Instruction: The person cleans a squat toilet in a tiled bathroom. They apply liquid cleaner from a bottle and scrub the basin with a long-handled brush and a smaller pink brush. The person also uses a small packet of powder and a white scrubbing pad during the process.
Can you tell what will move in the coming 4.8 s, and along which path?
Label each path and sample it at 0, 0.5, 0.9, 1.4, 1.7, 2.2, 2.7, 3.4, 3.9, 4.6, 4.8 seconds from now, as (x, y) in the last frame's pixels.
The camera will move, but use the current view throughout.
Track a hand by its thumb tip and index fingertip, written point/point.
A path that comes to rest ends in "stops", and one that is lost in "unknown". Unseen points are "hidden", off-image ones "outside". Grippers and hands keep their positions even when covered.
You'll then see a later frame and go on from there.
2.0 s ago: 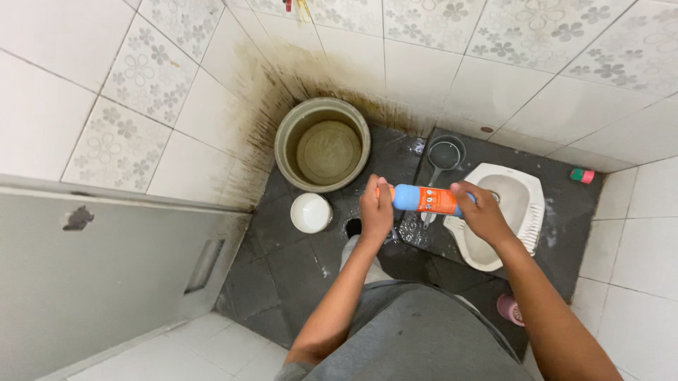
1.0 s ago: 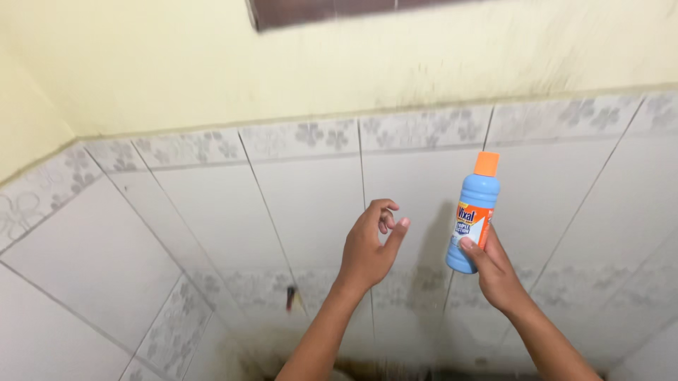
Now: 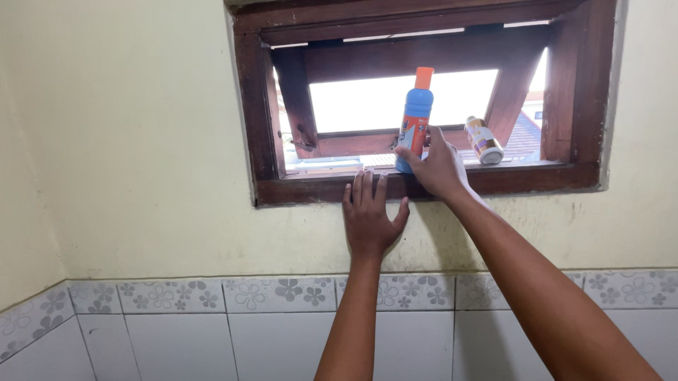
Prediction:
blue cleaner bottle with orange cap: (414, 121) (416, 132) (510, 128) hidden hidden hidden hidden hidden hidden hidden hidden
left hand: (404, 199)/(383, 176) (414, 204)/(393, 183) (475, 227)/(459, 197) outside outside unknown
right hand: (399, 152)/(422, 137) (407, 161)/(440, 142) (518, 279)/(535, 266) outside outside unknown

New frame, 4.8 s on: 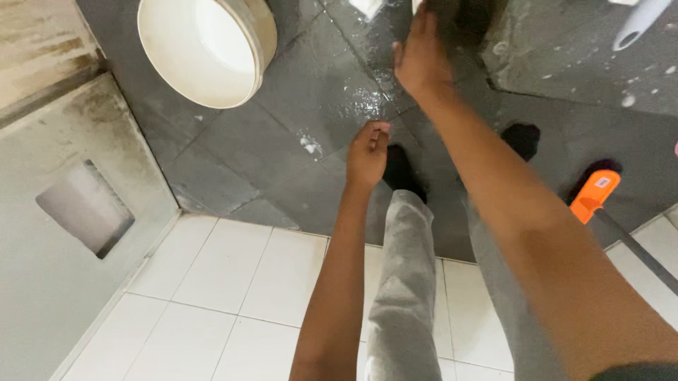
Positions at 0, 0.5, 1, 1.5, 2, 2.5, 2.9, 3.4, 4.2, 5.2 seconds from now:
white scrub brush with grey handle: (642, 19) outside outside outside outside outside outside outside outside outside
left hand: (383, 133)/(389, 128) (412, 118)/(418, 114) (625, 83)/(627, 68) outside outside outside outside outside outside outside
right hand: (400, 41)/(424, 5) outside outside outside outside outside outside outside outside outside

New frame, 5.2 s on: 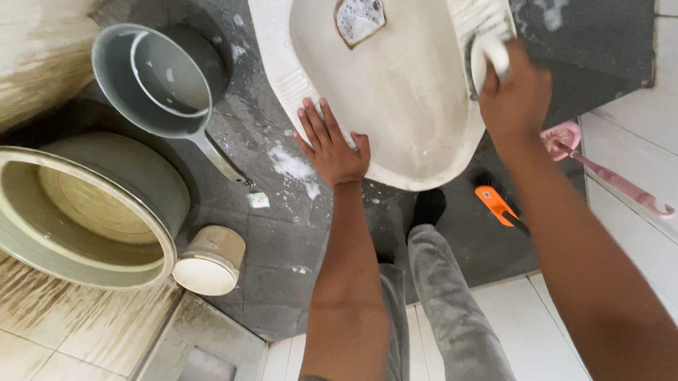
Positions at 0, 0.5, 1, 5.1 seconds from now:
white scrub brush with grey handle: (486, 64) (491, 114) hidden (326, 36)
left hand: (352, 135)/(320, 101) (356, 134)/(325, 99) (355, 134)/(327, 99) (358, 111)/(306, 90)
right hand: (488, 59)/(501, 47) (491, 107)/(501, 90) unknown

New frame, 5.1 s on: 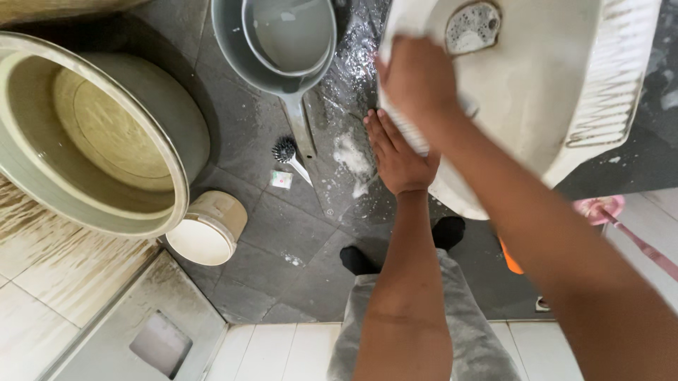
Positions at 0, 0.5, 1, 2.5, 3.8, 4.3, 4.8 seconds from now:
white scrub brush with grey handle: (408, 58) outside (440, 28) (467, 69) (451, 133) (458, 86) (450, 127)
left hand: (428, 132)/(379, 111) (427, 134)/(377, 112) (427, 131)/(378, 108) (411, 129)/(378, 110) (399, 123)/(367, 104) stops
right hand: (373, 54)/(400, 60) outside outside (453, 65)/(464, 68) (438, 125)/(447, 149) (459, 77)/(471, 69) (446, 108)/(459, 106)

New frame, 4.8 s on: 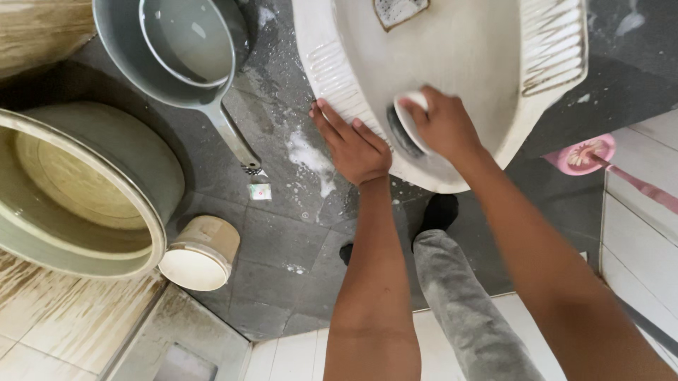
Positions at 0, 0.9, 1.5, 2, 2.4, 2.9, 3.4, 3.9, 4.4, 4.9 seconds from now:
white scrub brush with grey handle: (409, 121) (389, 75) (394, 76) (436, 152) (367, 96) (353, 81) outside outside (459, 30) (413, 25)
left hand: (352, 119)/(318, 100) (357, 124)/(325, 103) (358, 121)/(323, 102) (341, 121)/(302, 105) (303, 69)/(257, 39) (304, 69)/(273, 28) (305, 67)/(279, 27) (305, 66)/(280, 26) (305, 65)/(283, 25) (303, 61)/(281, 19)
right hand: (402, 102)/(418, 98) (387, 47)/(405, 49) (382, 48)/(401, 46) (422, 125)/(432, 119) (355, 75)/(366, 72) (351, 43)/(352, 47) outside/(382, 12) outside/(356, 21) (432, 17)/(431, 58) outside/(416, 19)

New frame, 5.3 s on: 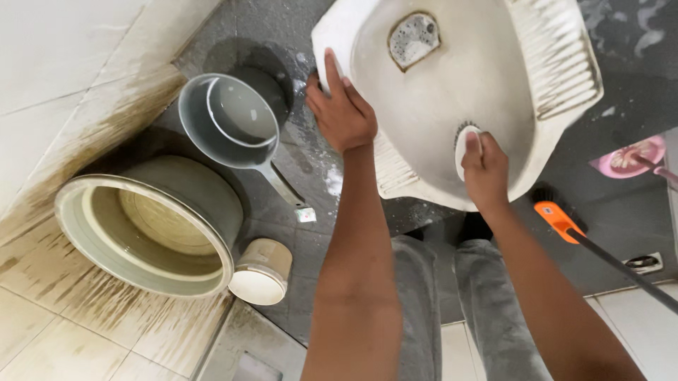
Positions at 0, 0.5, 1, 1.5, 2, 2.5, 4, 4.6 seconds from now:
white scrub brush with grey handle: (466, 150) (633, 156) (618, 251) stops
pink toilet brush: (655, 167) (655, 167) (600, 195) outside (474, 189) (469, 133) (448, 145) (459, 132)
left hand: (345, 82)/(330, 52) (350, 123)/(354, 98) (510, 237)/(517, 216) (438, 236)/(431, 216) (399, 186)/(354, 175) (409, 175)/(372, 156) stops
right hand: (470, 138)/(471, 157) (610, 154)/(615, 140) (613, 210)/(621, 214) outside (508, 224)/(512, 202) (490, 155)/(486, 165) (464, 174)/(468, 186) (468, 153)/(478, 159)

